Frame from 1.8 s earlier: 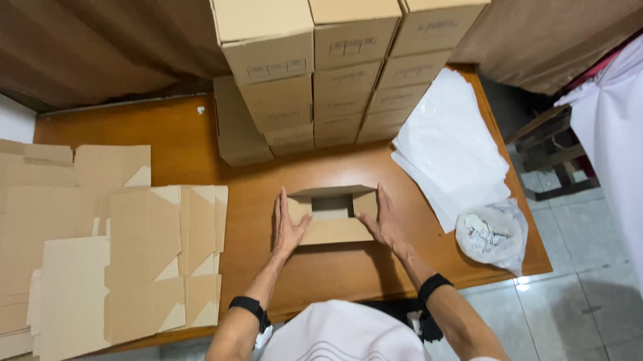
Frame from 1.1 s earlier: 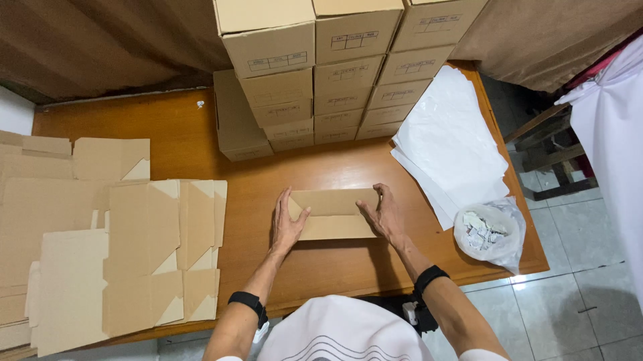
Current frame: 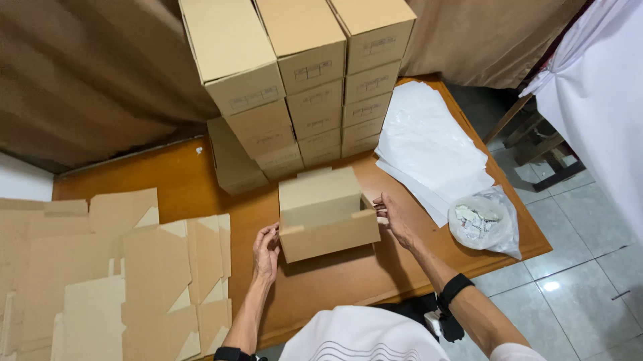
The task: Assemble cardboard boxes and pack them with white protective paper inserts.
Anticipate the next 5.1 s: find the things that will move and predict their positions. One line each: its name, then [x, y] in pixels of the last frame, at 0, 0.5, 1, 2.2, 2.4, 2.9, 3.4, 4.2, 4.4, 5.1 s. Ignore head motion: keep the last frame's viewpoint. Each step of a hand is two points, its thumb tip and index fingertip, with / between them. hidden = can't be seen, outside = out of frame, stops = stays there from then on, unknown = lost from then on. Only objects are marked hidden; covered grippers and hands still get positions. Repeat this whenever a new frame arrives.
brown cardboard box: [327, 221] [326, 225] [322, 217] [315, 215] [315, 217] [315, 216] [320, 220] [323, 219] [326, 217] [339, 222]
white paper sheet: [432, 145] [432, 145] [432, 145] [432, 145] [432, 145] [432, 145] [432, 145] [422, 136] [417, 133] [332, 207]
left hand: [271, 230]/[274, 229] [295, 246]/[281, 232] [296, 237]/[275, 219] [283, 238]/[271, 222] [281, 236]/[270, 224] [282, 235]/[273, 224] [285, 234]/[274, 224] [287, 235]/[278, 224] [289, 234]/[278, 222] [299, 231]/[292, 223]
right hand: [386, 195]/[374, 205] [372, 229]/[375, 223] [360, 229]/[364, 205] [366, 232]/[366, 204] [367, 234]/[366, 205] [369, 237]/[367, 204] [370, 208]/[371, 203] [419, 179]/[422, 181] [407, 178]/[410, 180] [316, 244]/[318, 238]

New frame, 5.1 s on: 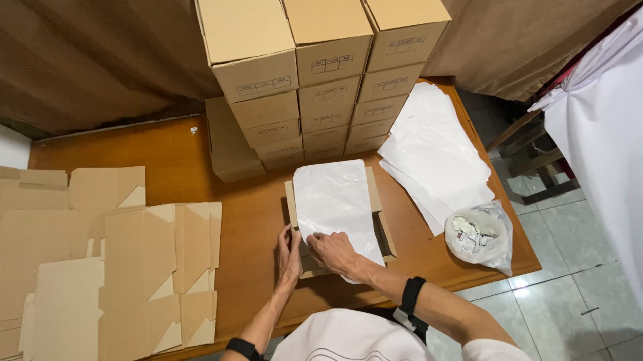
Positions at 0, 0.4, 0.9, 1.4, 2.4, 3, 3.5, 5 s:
white paper sheet: [337, 216] [333, 234] [341, 237] [338, 243] [334, 226] stops
left hand: [297, 234]/[288, 225] [305, 228]/[283, 213] [311, 232]/[309, 223] [312, 234]/[304, 226] [313, 234]/[303, 220] [310, 236]/[303, 218] [307, 236]/[288, 211] [297, 219]/[301, 225]
right hand: [314, 251]/[316, 244] [336, 241]/[336, 237] [361, 234]/[359, 218] [352, 245]/[346, 231] [354, 235]/[352, 228] [343, 237]/[341, 233] [453, 232]/[455, 226] [363, 200]/[370, 190]

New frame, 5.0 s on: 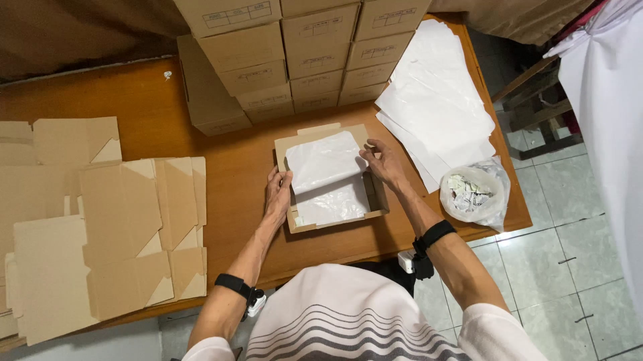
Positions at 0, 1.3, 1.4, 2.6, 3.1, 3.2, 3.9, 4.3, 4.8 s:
brown cardboard box: [331, 185] [331, 185] [332, 186] [332, 183] [331, 185] [331, 183] [321, 171] [328, 174] [333, 195]
white paper sheet: [328, 178] [332, 203] [332, 204] [330, 204] [330, 194] [330, 194] [330, 194] [330, 194] hidden
left hand: [290, 172]/[294, 178] [302, 202]/[299, 194] [302, 202]/[298, 193] [300, 204]/[287, 176] [287, 203]/[279, 187] [288, 203]/[279, 186] [295, 219]/[269, 175] [299, 226]/[276, 179] [303, 230]/[295, 188]
right hand: [361, 153]/[369, 142] [344, 196]/[336, 187] [345, 205]/[336, 193] [335, 209]/[356, 201] [388, 191]/[388, 176] [384, 198]/[384, 179] [374, 187]/[374, 174] [376, 170]/[375, 156] [369, 189]/[369, 175]

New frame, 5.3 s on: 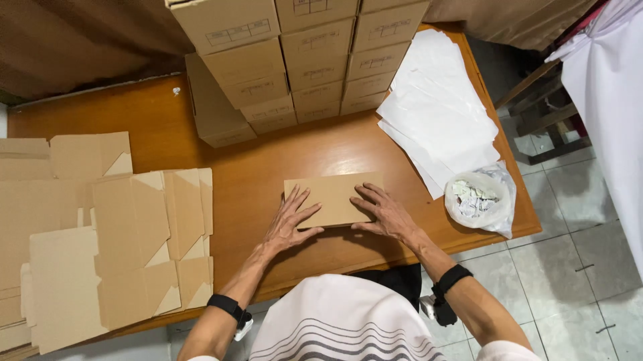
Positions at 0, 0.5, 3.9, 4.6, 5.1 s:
brown cardboard box: [335, 202] [332, 202] [327, 205] [291, 205] [238, 189]
left hand: [321, 234]/[320, 206] [321, 237]/[322, 211] [313, 217]/[316, 210] [294, 229]/[268, 220] [260, 227]/[221, 210]
right hand: [353, 230]/[353, 199] [354, 231]/[352, 201] [363, 212]/[366, 195] [325, 210]/[324, 199] [283, 205]/[279, 185]

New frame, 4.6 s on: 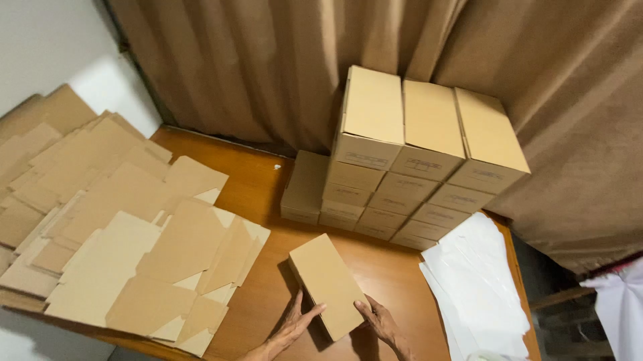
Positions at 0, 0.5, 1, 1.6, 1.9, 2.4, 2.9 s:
brown cardboard box: [329, 286] [303, 248] [283, 184] [318, 164] [318, 161] [316, 160] [311, 164]
left hand: [322, 308]/[299, 289] [304, 288]/[278, 258] [260, 210]/[258, 205] [292, 176]/[290, 175] [297, 179]/[292, 178] [295, 178]/[292, 177] [280, 181]/[279, 182]
right hand: [358, 304]/[357, 295] [334, 279]/[334, 262] [354, 292]/[356, 280] [369, 304]/[369, 299] [366, 297]/[366, 292] [366, 300]/[366, 294] [363, 306]/[363, 301]

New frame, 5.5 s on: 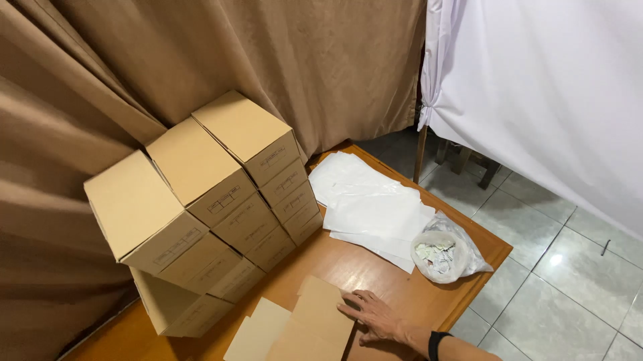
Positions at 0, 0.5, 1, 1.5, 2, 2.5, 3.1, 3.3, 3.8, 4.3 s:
brown cardboard box: [303, 329] [295, 323] [317, 321] [307, 334] [303, 314] stops
right hand: [362, 343]/[340, 303] [339, 322]/[328, 287] [322, 292]/[328, 287] [311, 286]/[314, 276] [352, 275]/[332, 256] [348, 313]/[337, 275] [338, 297]/[324, 280] [337, 297]/[323, 284] [321, 277]/[307, 267] [325, 293]/[317, 254]

